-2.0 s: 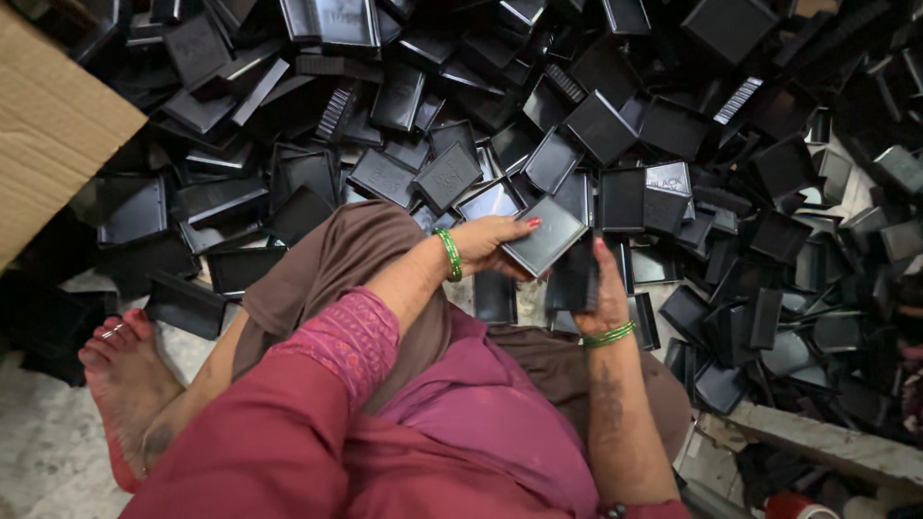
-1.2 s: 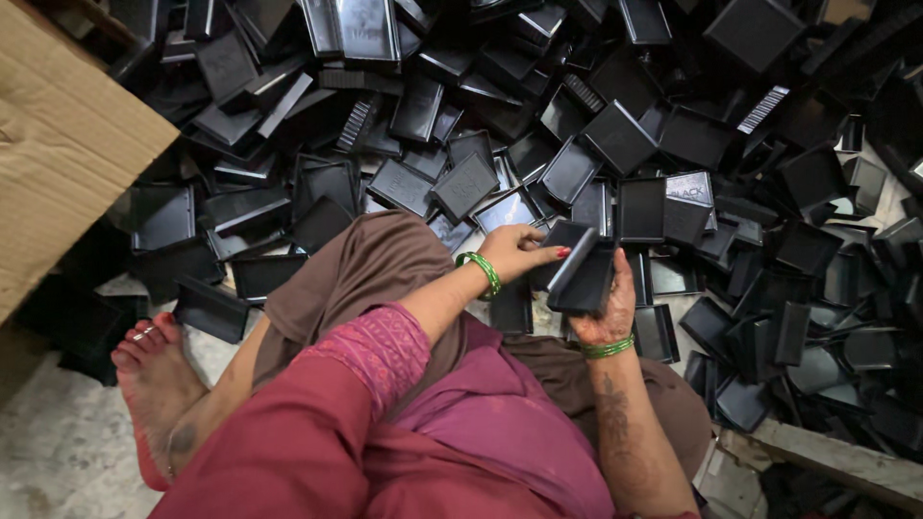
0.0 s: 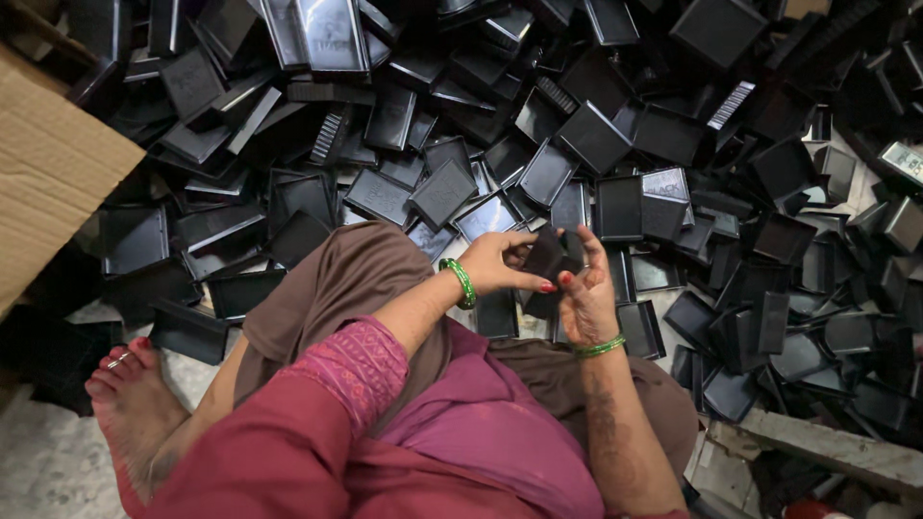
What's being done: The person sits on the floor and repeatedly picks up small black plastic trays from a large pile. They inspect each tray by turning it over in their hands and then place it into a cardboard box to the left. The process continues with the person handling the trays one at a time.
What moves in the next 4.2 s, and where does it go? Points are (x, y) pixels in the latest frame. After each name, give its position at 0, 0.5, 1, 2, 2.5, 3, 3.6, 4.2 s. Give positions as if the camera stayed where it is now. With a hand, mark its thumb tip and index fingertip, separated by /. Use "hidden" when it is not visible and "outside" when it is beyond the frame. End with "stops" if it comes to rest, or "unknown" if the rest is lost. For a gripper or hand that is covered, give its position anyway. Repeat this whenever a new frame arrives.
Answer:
glossy black plastic tray: (542, 259) (544, 263) (538, 261) (503, 299) (473, 302) stops
black tray with ribbed edge: (560, 277) (560, 258) (549, 257) (500, 317) (474, 306) stops
black embossed tray with ribbed edge: (443, 193) (443, 193) (443, 193) (443, 193) (425, 186) (452, 162) (484, 225) (480, 214)
left hand: (544, 288)/(541, 241) (540, 294)/(550, 251) (541, 289)/(536, 244) (509, 261)/(476, 251) (426, 181)/(406, 156) (473, 201)/(450, 170) (484, 189)/(495, 221) (463, 166)/(488, 194)
right hand: (562, 278)/(581, 228) (555, 286)/(570, 228) (558, 270)/(562, 228) (509, 309)/(517, 298) (582, 242)/(599, 235) (595, 263)/(621, 252) (580, 259)/(599, 261) (692, 220)/(726, 196)

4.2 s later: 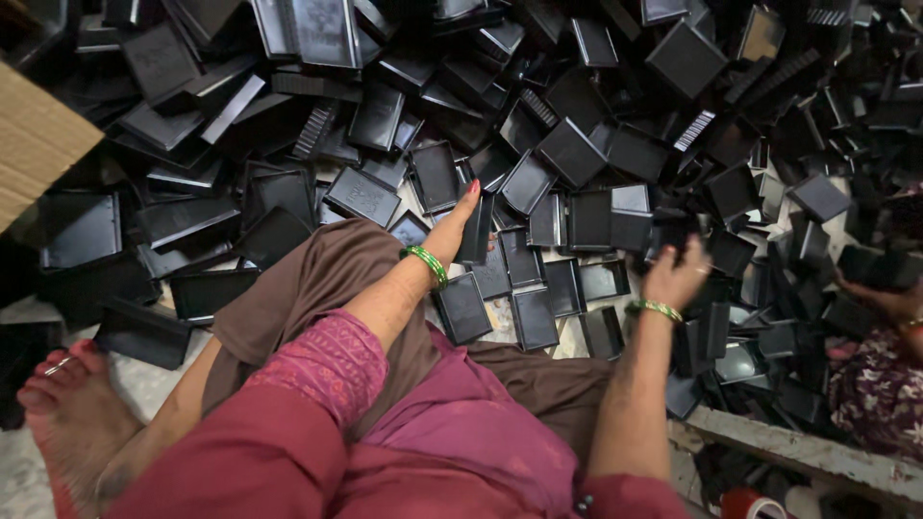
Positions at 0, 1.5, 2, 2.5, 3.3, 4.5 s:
black embossed tray with ribbed edge: (475, 228) (482, 365) (491, 366) (496, 372) (501, 375) (506, 364)
black plastic tray: (671, 234) (500, 348) (513, 352) stops
left hand: (471, 185)/(490, 212) (445, 373)/(484, 373) (461, 426)/(459, 386) (453, 434)/(474, 377) (474, 431)/(466, 377) (493, 406)/(492, 365)
right hand: (670, 244)/(700, 225) (450, 468)/(489, 393) (452, 495)/(496, 429) (478, 475)/(523, 406) (480, 477)/(504, 401) (507, 451)/(521, 389)

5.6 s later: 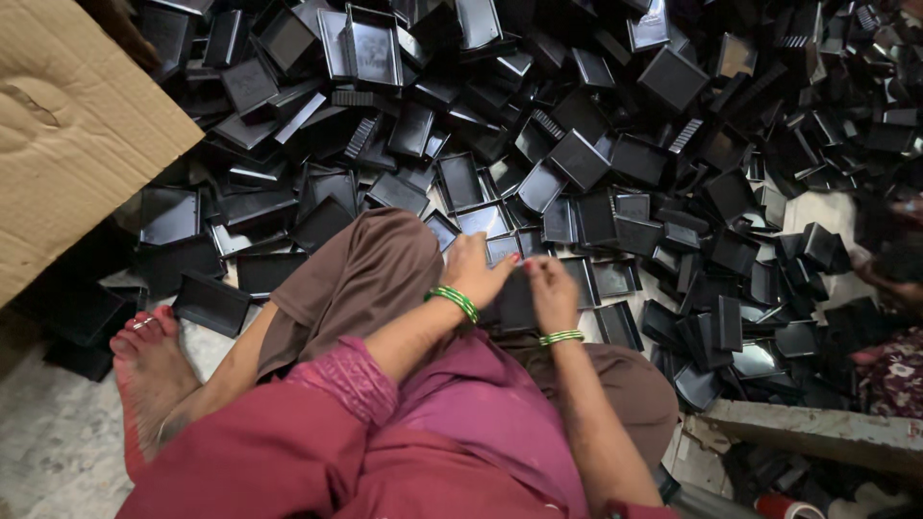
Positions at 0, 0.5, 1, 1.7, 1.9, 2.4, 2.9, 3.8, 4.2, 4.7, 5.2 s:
black embossed tray with ribbed edge: (512, 298) (491, 294) stops
black plastic tray: (516, 301) (498, 296) (498, 296) (498, 296) (498, 296) (498, 296) (498, 296) (498, 296) (498, 296) hidden hidden
black plastic tray: (578, 160) (578, 160) (574, 129) (639, 197) (638, 174) (595, 183) (546, 206) (566, 189) (569, 202) (524, 253) (516, 240)
black plastic tray: hidden hidden hidden hidden (564, 89) (593, 124) (559, 187) (574, 173) (571, 188) (523, 250) (514, 241)
left hand: (518, 257)/(488, 235) (477, 183)/(473, 164) (479, 157)/(480, 135) (529, 120)/(534, 109) (556, 115)/(555, 114) (571, 145)/(571, 124) (545, 191)/(531, 178) (569, 211)/(567, 172) (570, 203)/(558, 198) (519, 244)/(504, 233) (499, 188)/(491, 184)
right hand: (530, 263)/(527, 263) (529, 223)/(553, 207) (562, 131)/(595, 85) (630, 188)/(649, 177) (639, 168)/(655, 157) (612, 166)/(610, 159) (574, 199)/(561, 182) (599, 165)/(567, 161) (577, 181)/(579, 190) (518, 237)/(540, 242) (519, 99)/(545, 84)

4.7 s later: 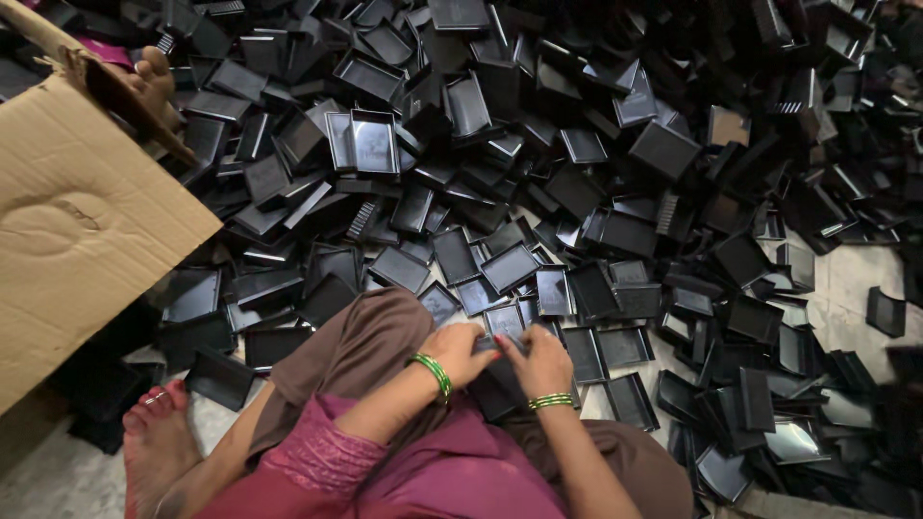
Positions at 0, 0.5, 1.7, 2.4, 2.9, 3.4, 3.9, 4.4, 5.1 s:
black embossed tray with ribbed edge: (399, 270) (399, 270) (399, 270) (373, 273) (349, 276) (353, 312) (352, 307) (331, 305) (342, 305)
left hand: (497, 354)/(484, 339) (481, 291)/(475, 285) (440, 257)/(413, 227) (400, 245)/(395, 240) (342, 254)/(349, 259) (343, 277)/(351, 286) (344, 269)/(349, 289) (317, 272)/(311, 299) (325, 276)/(322, 298)
right hand: (501, 341)/(526, 345) (493, 211)/(517, 195) (554, 283)/(562, 286) (598, 283)/(620, 257) (765, 371)/(781, 378) (728, 382)/(734, 386) (616, 235)/(633, 225) (711, 432)/(713, 402) (676, 422)/(682, 430)

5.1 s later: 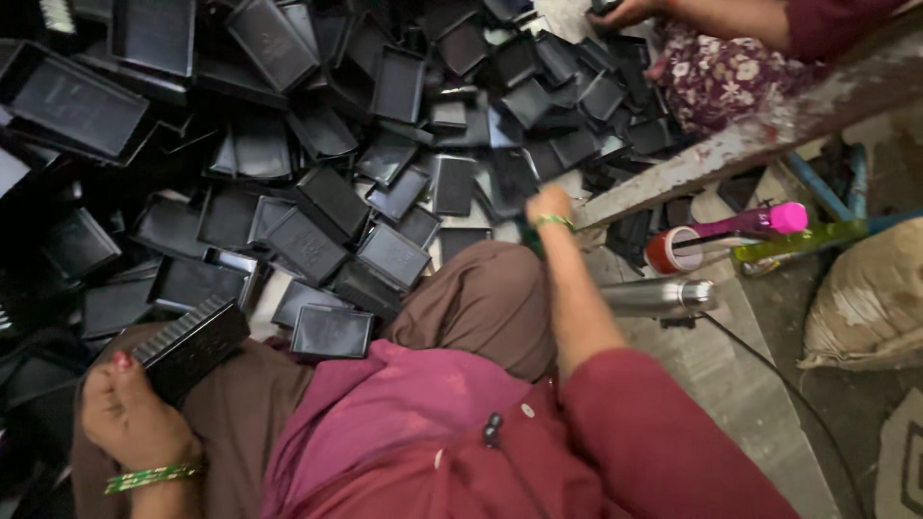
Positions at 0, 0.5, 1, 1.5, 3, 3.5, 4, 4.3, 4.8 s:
black embossed tray with ribbed edge: (190, 346) (198, 351) (235, 433) (335, 446) (336, 442) (349, 429) (347, 413) (394, 386) (396, 394)
black plastic tray: (512, 180) (463, 134) (514, 295) (520, 289) (366, 431) (374, 419) (376, 404) (417, 384) (423, 385)
left hand: (123, 363)/(149, 380) (135, 370)/(156, 390) (160, 417)/(164, 429) (348, 438)/(307, 399) (356, 455)/(331, 395) (375, 453)/(334, 392) (350, 418)/(353, 394) (392, 393)/(390, 377) (387, 412)/(386, 373)
right hand: (532, 192)/(539, 193) (498, 122)/(490, 107) (531, 324)/(520, 286) (523, 313)/(528, 286) (397, 478)/(350, 384) (405, 464)/(367, 383) (406, 446)/(377, 391) (405, 339)/(394, 322) (415, 324)/(389, 333)

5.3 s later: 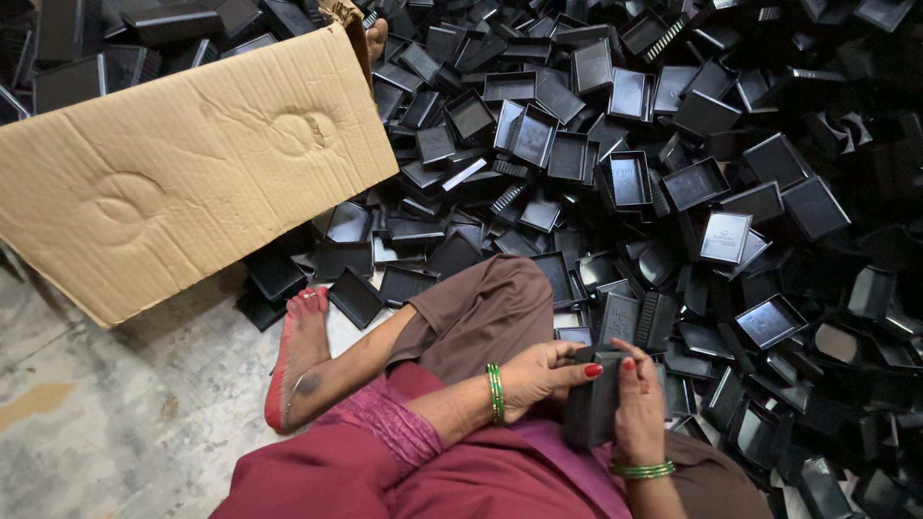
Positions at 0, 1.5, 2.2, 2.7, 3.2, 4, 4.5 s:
black embossed tray with ribbed edge: (587, 392) (580, 398) (582, 405) (607, 409) (621, 399) (565, 388) (553, 384)
black plastic tray: (600, 398) (591, 403) (588, 409) (609, 412) (624, 403) (568, 392) (555, 388)
left hand: (592, 370)/(600, 359) (589, 383)/(582, 350) (582, 380)/(584, 379) (590, 425)/(574, 402) (601, 439)/(594, 401) (561, 345)/(539, 355) (546, 332)/(528, 355)
right hand: (630, 360)/(613, 343) (599, 403)/(612, 347) (593, 383)/(603, 360) (633, 385)/(630, 372) (660, 385)/(650, 373) (561, 406)/(579, 377) (549, 410)/(569, 377)

